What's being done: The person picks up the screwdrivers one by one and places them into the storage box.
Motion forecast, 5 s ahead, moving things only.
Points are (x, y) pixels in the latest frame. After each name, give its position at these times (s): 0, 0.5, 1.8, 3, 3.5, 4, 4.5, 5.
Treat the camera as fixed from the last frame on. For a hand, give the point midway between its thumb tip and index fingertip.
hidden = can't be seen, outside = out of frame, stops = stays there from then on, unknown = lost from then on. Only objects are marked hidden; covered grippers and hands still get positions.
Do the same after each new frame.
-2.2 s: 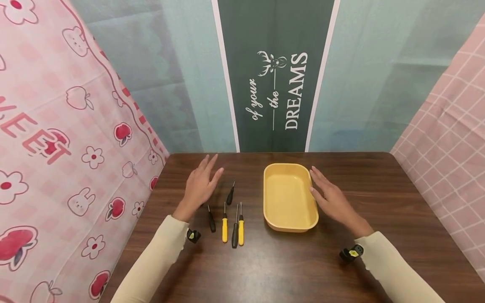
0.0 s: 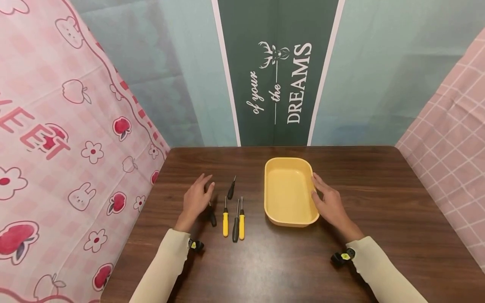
left hand: (216, 181) (210, 183) (205, 192) (206, 195) stops

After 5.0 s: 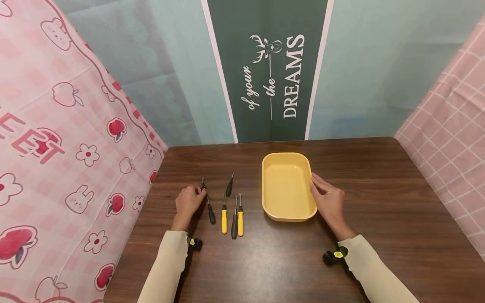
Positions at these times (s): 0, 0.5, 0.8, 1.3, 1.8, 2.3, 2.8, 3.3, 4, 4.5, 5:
small black screwdriver: (203, 186) (205, 183) (207, 181) (212, 180) (217, 180) (220, 179) (224, 179) (228, 181) (237, 182) (241, 182) (246, 184)
left hand: (205, 195) (207, 190) (209, 188) (215, 188) (220, 188) (223, 188) (228, 189) (232, 191) (241, 192) (245, 193) (250, 195)

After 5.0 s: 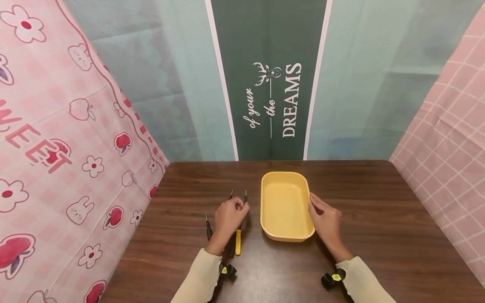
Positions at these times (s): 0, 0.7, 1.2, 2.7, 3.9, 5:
small black screwdriver: (246, 199) (253, 200) (256, 201) (264, 202) (270, 202) (274, 203)
left hand: (250, 209) (257, 210) (261, 211) (268, 212) (274, 212) (277, 213)

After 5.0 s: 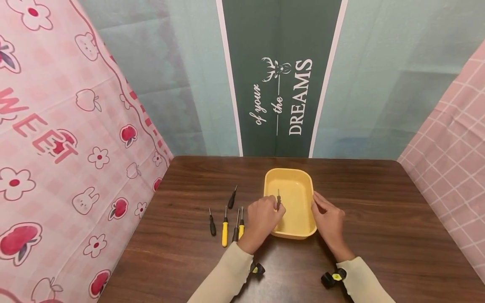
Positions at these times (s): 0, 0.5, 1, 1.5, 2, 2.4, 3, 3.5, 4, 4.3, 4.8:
small black screwdriver: (279, 200) (284, 201) (287, 202) (289, 203) (290, 204) (290, 204) (289, 207) (289, 208) (288, 210) stops
left hand: (282, 210) (287, 211) (290, 212) (293, 213) (294, 214) (294, 214) (293, 216) (294, 217) (293, 219) stops

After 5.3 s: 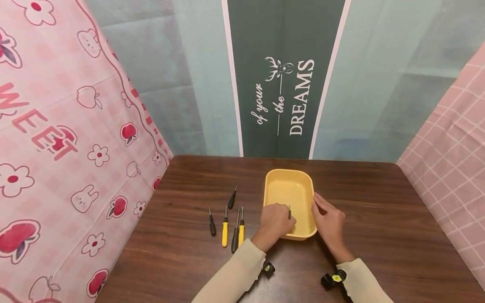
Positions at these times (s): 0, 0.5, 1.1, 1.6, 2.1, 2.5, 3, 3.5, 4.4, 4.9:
left hand: (294, 223) (293, 223) (294, 224) (294, 221) (296, 212) (294, 206) (294, 204) (292, 202) (287, 197) (285, 196)

